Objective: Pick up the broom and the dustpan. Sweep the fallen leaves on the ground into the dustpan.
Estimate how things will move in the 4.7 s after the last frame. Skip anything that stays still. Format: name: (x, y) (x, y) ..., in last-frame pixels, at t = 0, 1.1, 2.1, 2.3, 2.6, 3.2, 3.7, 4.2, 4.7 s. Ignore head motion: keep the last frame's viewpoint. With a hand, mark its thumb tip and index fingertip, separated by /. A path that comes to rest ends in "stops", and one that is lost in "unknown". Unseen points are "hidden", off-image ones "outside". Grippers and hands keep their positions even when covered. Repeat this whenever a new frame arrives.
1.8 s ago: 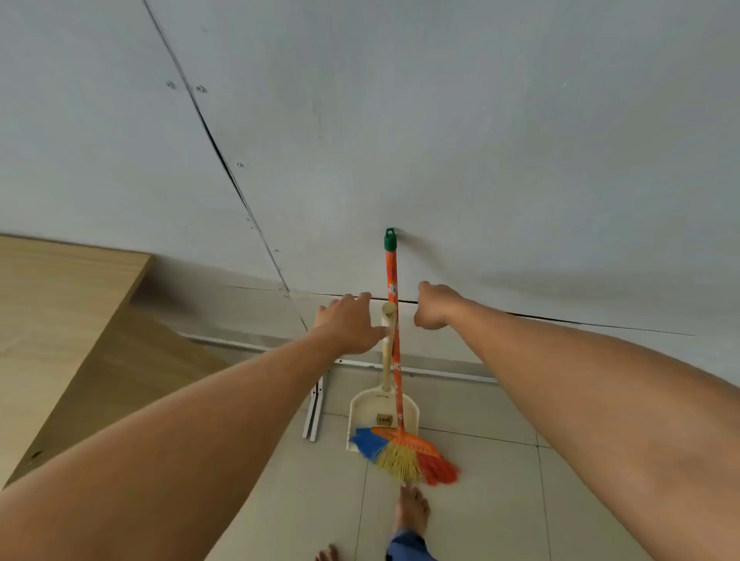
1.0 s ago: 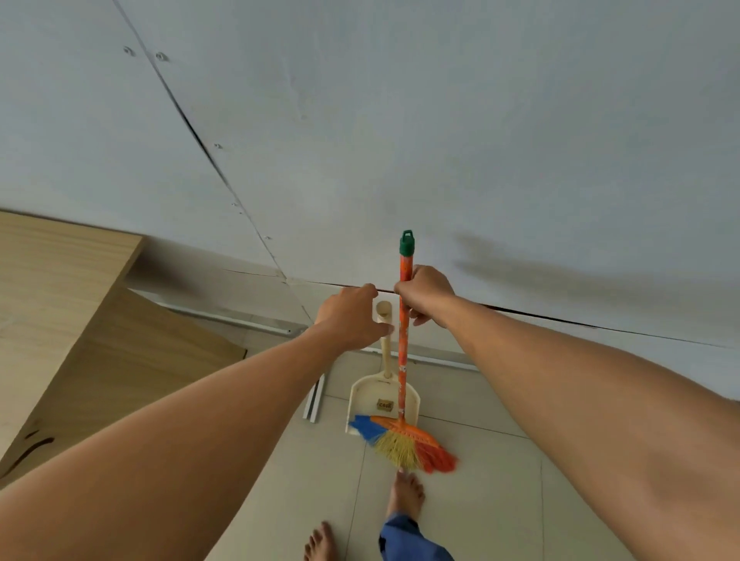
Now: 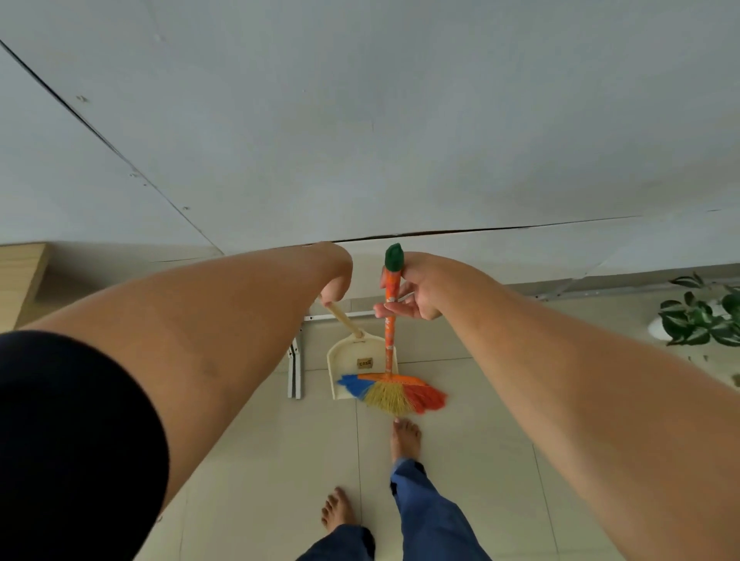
orange broom with multicolored bristles: (390, 345) outside outside outside outside outside outside outside outside
cream long-handled dustpan: (362, 360) (293, 506) outside outside outside outside outside outside outside
dry brown leaves and twigs: hidden (735, 462) (735, 462) (735, 462) (735, 462) (735, 462) (735, 462) outside outside
left hand: (330, 295)/(319, 293) outside outside outside outside outside outside outside outside
right hand: (382, 293)/(385, 299) outside outside outside outside outside outside outside outside

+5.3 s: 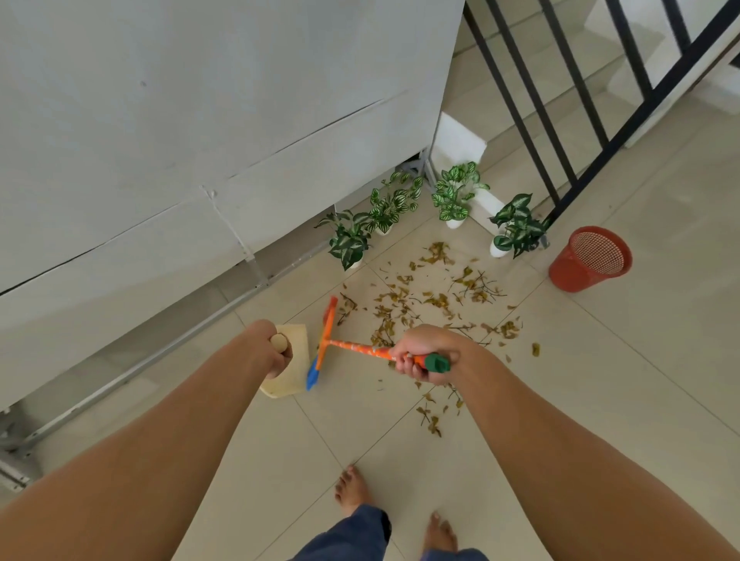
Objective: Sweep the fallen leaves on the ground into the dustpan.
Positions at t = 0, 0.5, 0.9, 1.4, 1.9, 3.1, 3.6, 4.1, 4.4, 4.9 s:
orange broom with multicolored bristles: (363, 349) (381, 347) (386, 362) (376, 357) (364, 354) (409, 312) (428, 320) (386, 325) (377, 326) (403, 324)
cream long-handled dustpan: (287, 362) (294, 364) (281, 377) (280, 378) (279, 379) hidden hidden hidden hidden (313, 336)
dry brown leaves and twigs: (434, 318) (434, 318) (434, 316) (431, 318) (431, 320) (487, 304) (475, 300) (448, 305) (435, 308) (440, 308)
left hand: (281, 334)/(271, 333) (285, 337)/(278, 337) (278, 367)/(276, 362) unknown
right hand: (394, 359)/(391, 365) (416, 362)/(415, 368) (422, 370)/(416, 374) (407, 366)/(401, 369) (394, 364)/(389, 369) (449, 321)/(438, 322) (453, 330)/(442, 332) (409, 332)/(397, 332) (410, 336)/(406, 340) (436, 342)/(426, 340)

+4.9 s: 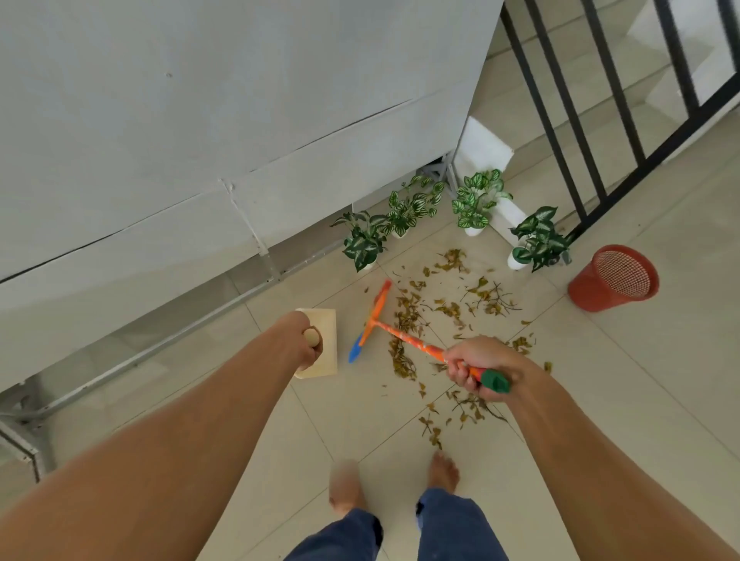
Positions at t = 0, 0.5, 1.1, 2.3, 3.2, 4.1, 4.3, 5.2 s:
orange broom with multicolored bristles: (412, 340) (477, 332) (500, 300) (514, 273) (532, 277) (555, 304) (563, 331) (640, 416)
cream long-handled dustpan: (318, 345) (367, 346) (422, 327) (448, 319) (457, 302) (473, 330) (471, 336) (449, 384)
dry brown leaves and twigs: (451, 326) (497, 319) (518, 320) (518, 320) (523, 322) (545, 338) (536, 352) (529, 394)
left hand: (311, 330)/(306, 327) (359, 327)/(350, 324) (407, 310)/(400, 303) (431, 307)/(423, 299) (437, 295)/(431, 286) (441, 317)/(440, 306) (439, 323)/(439, 311) (425, 365)/(423, 351)
right hand: (445, 362)/(434, 359) (505, 351)/(493, 352) (527, 317)/(517, 318) (535, 295)/(522, 295) (540, 290)/(524, 280) (566, 328)/(551, 323) (570, 347)/(557, 333) (641, 440)/(637, 437)

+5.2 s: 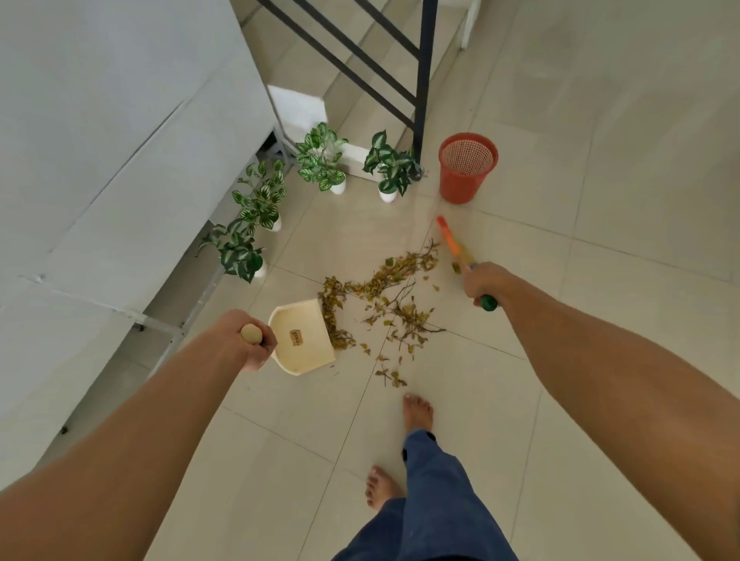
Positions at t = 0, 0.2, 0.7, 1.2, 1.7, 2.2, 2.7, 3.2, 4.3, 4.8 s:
orange broom with multicolored bristles: (467, 267) (447, 295) (462, 320) (477, 356) (439, 359) (412, 373) (427, 373) (447, 289) (436, 236) (395, 348)
cream long-handled dustpan: (299, 338) (311, 336) (321, 351) (310, 372) (304, 384) (294, 389) (290, 383) (309, 342) (337, 304) (315, 428)
dry brown leaves and twigs: (384, 303) (387, 305) (394, 317) (379, 335) (357, 332) (349, 326) (354, 308) (354, 308) (383, 260) (384, 318)
left hand: (264, 336)/(260, 324) (277, 331)/(273, 320) (287, 336)/(283, 329) (277, 352)/(273, 345) (277, 360)/(271, 355) (265, 362)/(260, 356) (271, 348)/(263, 347) (282, 314)/(276, 312) (303, 304)/(294, 303) (285, 446)/(275, 439)
right hand: (475, 286)/(475, 285) (470, 313)/(476, 321) (478, 339)/(473, 339) (490, 387)/(488, 397) (474, 399)/(470, 400) (433, 401)/(425, 402) (442, 396)/(437, 398) (474, 306)/(476, 314) (483, 244)/(483, 248) (444, 343)/(433, 344)

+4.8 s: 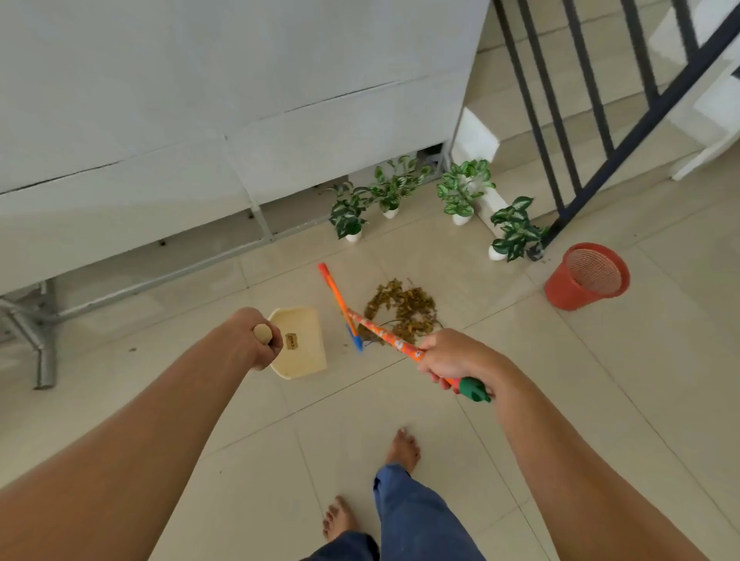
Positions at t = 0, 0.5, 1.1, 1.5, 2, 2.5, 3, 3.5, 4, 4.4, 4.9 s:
orange broom with multicolored bristles: (391, 339) (405, 369) (447, 329) (457, 295) (488, 285) (509, 282) (494, 287) (499, 262) (518, 253) (539, 252) (533, 295)
cream long-handled dustpan: (296, 342) (252, 421) (339, 361) (393, 349) (416, 337) (414, 338) (415, 334) (420, 332) (422, 329) (426, 327) (417, 322)
dry brown leaves and twigs: (400, 312) (399, 336) (450, 306) (482, 292) (482, 292) (496, 294) (483, 299) (487, 293) stops
left hand: (270, 335)/(268, 326) (232, 387)/(229, 384) (310, 348)/(306, 344) (361, 329)/(352, 325) (387, 324)/(379, 319) (386, 325)/(379, 320) (385, 322)/(376, 316) (387, 320)/(377, 314) (391, 313)/(382, 309) (397, 301)/(390, 299) (392, 280)/(388, 279)
right hand: (428, 364)/(421, 362) (434, 393)/(436, 400) (473, 347)/(466, 349) (483, 313)/(478, 317) (516, 305)/(508, 304) (526, 298)/(521, 290) (506, 294)/(487, 289) (512, 259)/(495, 254) (537, 253)/(531, 251) (566, 269)/(573, 277) (577, 322)/(571, 323)

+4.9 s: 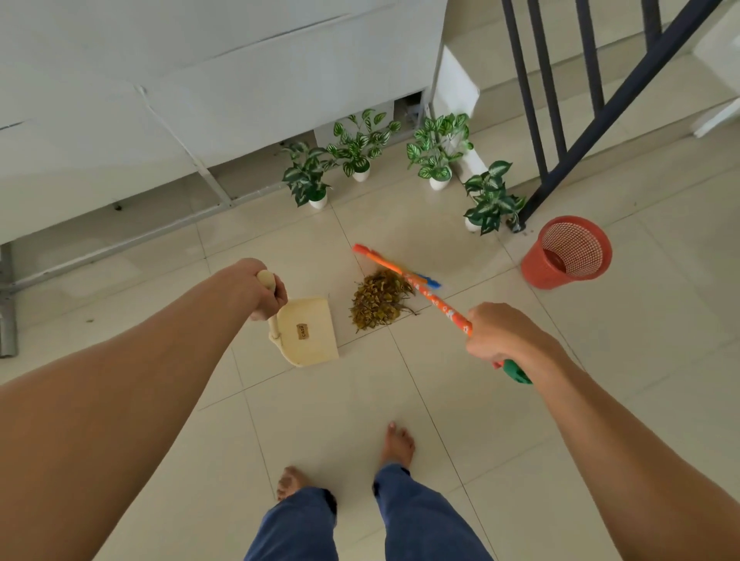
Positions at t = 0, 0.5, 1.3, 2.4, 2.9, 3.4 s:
orange broom with multicolored bristles: (441, 304) (395, 329) (371, 344) (327, 379) (324, 378) (315, 372)
cream long-handled dustpan: (305, 332) (284, 328) (252, 321) hidden hidden (261, 335)
dry brown leaves and twigs: (380, 300) (340, 306) (317, 316) (290, 338) (290, 337) (266, 340)
right hand: (483, 340)/(479, 340) (435, 366)/(431, 363) (401, 402)/(399, 394) (349, 445)/(351, 428) (339, 432)/(341, 427) (331, 436)/(332, 417)

